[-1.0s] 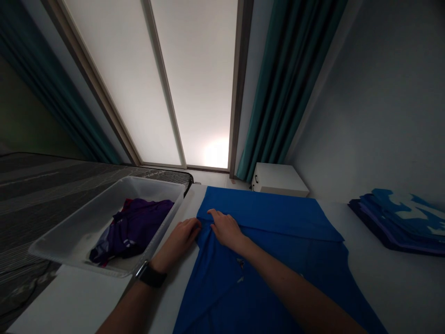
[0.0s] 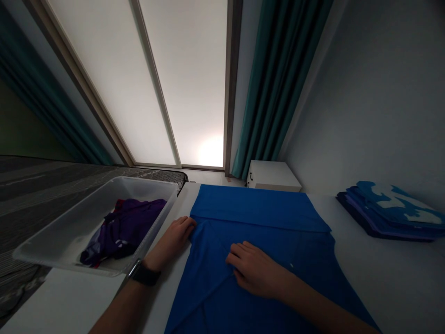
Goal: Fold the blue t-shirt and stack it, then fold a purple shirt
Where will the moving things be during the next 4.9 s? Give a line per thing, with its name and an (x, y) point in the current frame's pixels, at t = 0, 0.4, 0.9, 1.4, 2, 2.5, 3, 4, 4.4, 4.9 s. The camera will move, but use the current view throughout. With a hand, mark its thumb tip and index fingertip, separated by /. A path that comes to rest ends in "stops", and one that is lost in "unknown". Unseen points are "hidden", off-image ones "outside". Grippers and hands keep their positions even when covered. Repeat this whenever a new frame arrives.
blue t-shirt: (261, 250) (261, 252) (264, 257) (265, 263) (264, 264) (261, 257) (260, 256) (262, 258) stops
left hand: (194, 227)/(197, 231) (193, 226)/(196, 229) (196, 241)/(197, 243) outside (174, 287)/(175, 292) (198, 235)/(197, 225) (196, 234)/(195, 227) (184, 231)/(184, 234) (189, 232)/(188, 234) (190, 230)/(191, 227)
right hand: (238, 268)/(232, 268) (237, 269)/(234, 271) (237, 266)/(234, 269) (237, 267)/(232, 271) (226, 250)/(221, 252) (205, 225)/(205, 222) (202, 225)/(197, 218) (212, 242)/(209, 238) (233, 275)/(227, 273) (237, 270)/(231, 272)

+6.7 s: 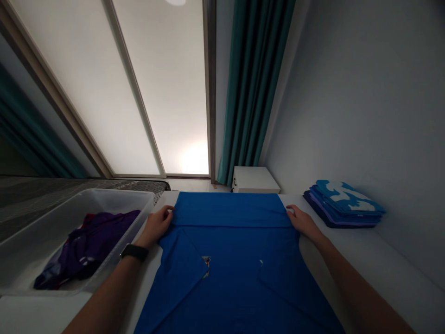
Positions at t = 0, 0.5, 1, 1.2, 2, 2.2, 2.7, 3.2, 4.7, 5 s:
blue t-shirt: (233, 254) (232, 254) (231, 250) (231, 248) (232, 245) (231, 245) (230, 246) (231, 243) stops
left hand: (173, 214)/(175, 211) (174, 212)/(175, 210) (175, 199)/(177, 198) (177, 195)/(177, 196) (181, 190)/(180, 196) (181, 190)/(179, 196) (180, 190)/(179, 196) (212, 197)/(213, 186) (260, 202)/(260, 194) (261, 202)/(260, 193)
right hand: (288, 212)/(286, 209) (286, 212)/(284, 206) (280, 202)/(279, 202) (278, 199)/(277, 199) (275, 195)/(277, 200) (276, 193)/(278, 200) (277, 193)/(279, 199) (250, 197)/(250, 190) (269, 200)/(271, 193) (275, 199)/(276, 190)

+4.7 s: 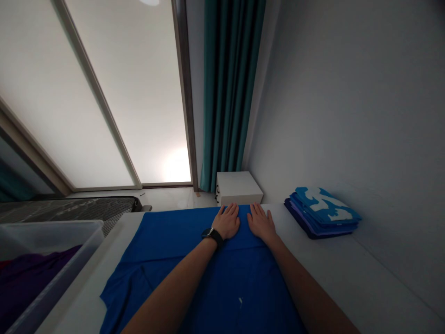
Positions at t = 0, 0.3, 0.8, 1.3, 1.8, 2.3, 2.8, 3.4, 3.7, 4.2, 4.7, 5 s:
blue t-shirt: (205, 272) (204, 271) (205, 275) (209, 275) (210, 274) (208, 274) (207, 273) (207, 275) (208, 277) (206, 284) outside outside
left hand: (239, 217)/(239, 207) (240, 217)/(239, 206) (236, 218)/(233, 207) (162, 221)/(162, 212) (145, 213)/(150, 212) (146, 214)/(149, 214) (147, 212)/(149, 213) (147, 215)/(151, 211) (145, 214)/(148, 214) (130, 211)/(132, 209) (69, 282)/(78, 272) outside

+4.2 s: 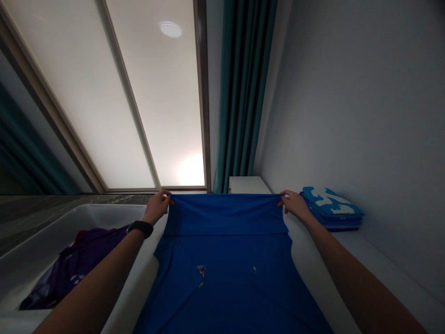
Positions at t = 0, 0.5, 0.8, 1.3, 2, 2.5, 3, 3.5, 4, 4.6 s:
blue t-shirt: (227, 255) (228, 291) (230, 298) (230, 303) (229, 303) (230, 313) (227, 312) (227, 312) (228, 308) (229, 305)
left hand: (171, 197)/(172, 196) (149, 231)/(148, 229) (139, 276)/(139, 273) (147, 281)/(142, 281) (145, 280)/(143, 283) (138, 281)/(143, 276) (134, 280)/(140, 275) (146, 246)/(152, 241) (160, 233)/(165, 232) (163, 236)/(165, 234)
right hand: (281, 197)/(278, 197) (305, 229)/(304, 230) (313, 266)/(306, 263) (309, 268)/(305, 257) (312, 265)/(307, 260) (191, 286)/(187, 280) (149, 284)/(149, 282) (185, 239)/(186, 243) (183, 242)/(186, 248) (149, 299)/(145, 296)

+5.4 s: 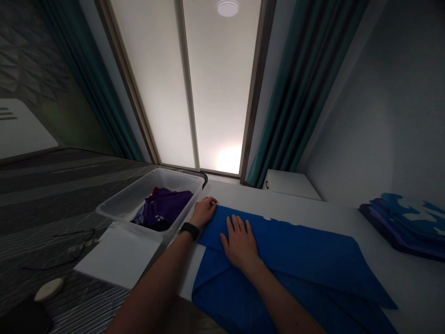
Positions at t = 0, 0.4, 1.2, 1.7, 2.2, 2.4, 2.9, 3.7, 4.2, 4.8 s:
blue t-shirt: (278, 281) (276, 281) (280, 277) (276, 275) (276, 275) (273, 268) (268, 253) stops
left hand: (215, 205)/(217, 204) (218, 206)/(222, 201) (223, 214)/(224, 204) (222, 214)/(222, 203) (245, 231)/(246, 215) (243, 225)/(244, 211) (236, 213)/(236, 201) (304, 236)/(304, 223) (372, 271)/(363, 260) (363, 262)/(362, 262)
right hand: (221, 233)/(227, 217) (221, 233)/(229, 217) (252, 227)/(258, 213) (301, 232)/(302, 221) (306, 233)/(306, 221) (303, 228)/(304, 217) (298, 218)/(299, 207) (340, 231)/(334, 219) (365, 228)/(352, 221) (372, 227)/(359, 222)

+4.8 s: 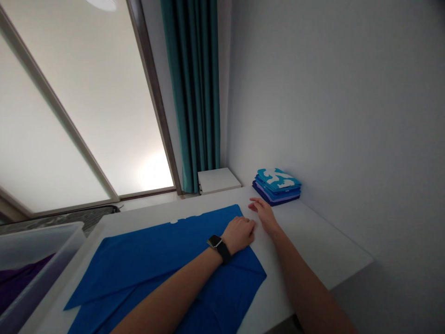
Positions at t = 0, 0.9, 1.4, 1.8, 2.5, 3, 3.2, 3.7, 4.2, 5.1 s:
blue t-shirt: (177, 277) (169, 277) (173, 276) (175, 275) (189, 275) (187, 274) (186, 274) (187, 244) (177, 232) (183, 255)
left hand: (252, 234)/(252, 234) (231, 203)/(232, 200) (227, 197)/(230, 197) (227, 199)/(230, 198) (117, 238)/(126, 235) (107, 242)/(111, 240) (104, 247)/(110, 244) (111, 212)/(115, 211) (72, 232)/(79, 229) (56, 328)/(70, 317)
right hand: (254, 202)/(250, 200) (244, 211)/(237, 209) (236, 206)/(239, 211) (236, 205)/(238, 205) (238, 206)/(236, 206) (234, 203)/(233, 206) (233, 210)/(234, 212) (234, 190)/(232, 191) (249, 199)/(248, 199) (260, 244)/(258, 237)

